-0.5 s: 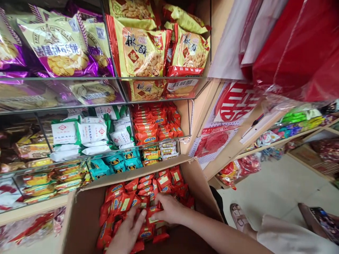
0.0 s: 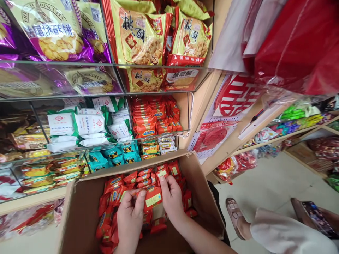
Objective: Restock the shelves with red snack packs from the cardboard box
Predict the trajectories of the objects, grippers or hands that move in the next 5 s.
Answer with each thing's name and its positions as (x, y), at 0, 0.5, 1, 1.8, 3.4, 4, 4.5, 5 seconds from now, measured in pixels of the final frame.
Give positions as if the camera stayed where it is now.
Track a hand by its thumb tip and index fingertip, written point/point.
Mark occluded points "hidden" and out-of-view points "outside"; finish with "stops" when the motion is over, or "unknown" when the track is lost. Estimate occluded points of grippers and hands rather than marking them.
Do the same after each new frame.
stack of red snack packs: (153, 198) (147, 202) (147, 204) (146, 192) (166, 106) (165, 106) (170, 105) hidden
left hand: (144, 191)/(142, 193) (132, 189)/(133, 194) (134, 189)/(135, 194) (151, 198)/(140, 178) unknown
right hand: (161, 178)/(162, 189) (158, 180)/(159, 192) (161, 181)/(159, 190) (164, 177)/(161, 176) (169, 110)/(168, 111) (169, 108)/(168, 109) (153, 206)/(154, 193) (143, 185)/(144, 186)

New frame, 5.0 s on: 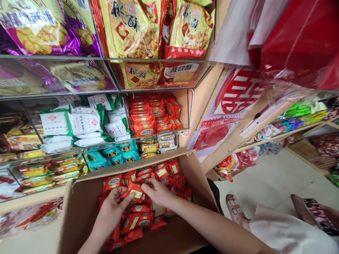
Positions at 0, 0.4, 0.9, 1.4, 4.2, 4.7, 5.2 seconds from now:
stack of red snack packs: (135, 192) (143, 190) (141, 194) (148, 192) (167, 106) (168, 107) (174, 109)
left hand: (135, 193)/(129, 190) (131, 179)/(138, 179) (127, 182)/(129, 193) (133, 185)/(133, 185) unknown
right hand: (142, 186)/(143, 185) (152, 174)/(148, 185) (154, 176)/(151, 186) (161, 173)/(162, 184) (168, 106)/(163, 99) (167, 115)/(167, 118) (166, 203)/(162, 190)

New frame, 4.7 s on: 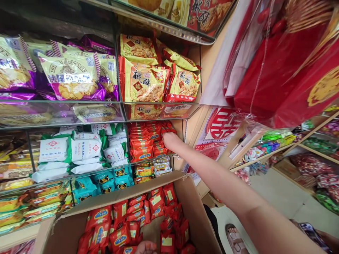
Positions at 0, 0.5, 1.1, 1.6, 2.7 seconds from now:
stack of red snack packs: hidden hidden (158, 223) (154, 223) (147, 215)
right hand: (166, 139)/(165, 141) (162, 241)/(158, 222) (162, 225)/(161, 222) (162, 204)/(166, 214) (157, 224)/(157, 210)

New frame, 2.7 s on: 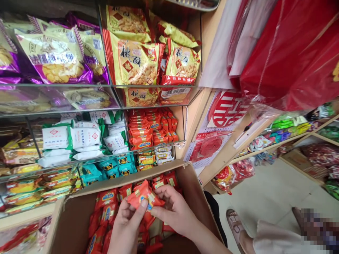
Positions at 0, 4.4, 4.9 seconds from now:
stack of red snack packs: (145, 200) (175, 132) (175, 132)
right hand: (154, 208)/(155, 195) (158, 211)/(155, 204) (168, 204)/(166, 202)

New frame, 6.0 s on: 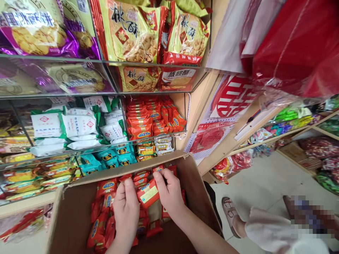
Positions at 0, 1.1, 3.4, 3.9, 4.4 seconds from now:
red snack pack: (149, 193) (149, 189) (168, 124) (173, 127) (173, 127)
red snack pack: hidden hidden (160, 187) (160, 187) (152, 194)
left hand: (132, 181)/(136, 190) (140, 183)/(145, 187) unknown
right hand: (157, 173)/(159, 184) (156, 193)/(160, 196) (166, 128)/(175, 125) (160, 207)/(159, 203) (151, 192)/(154, 185)

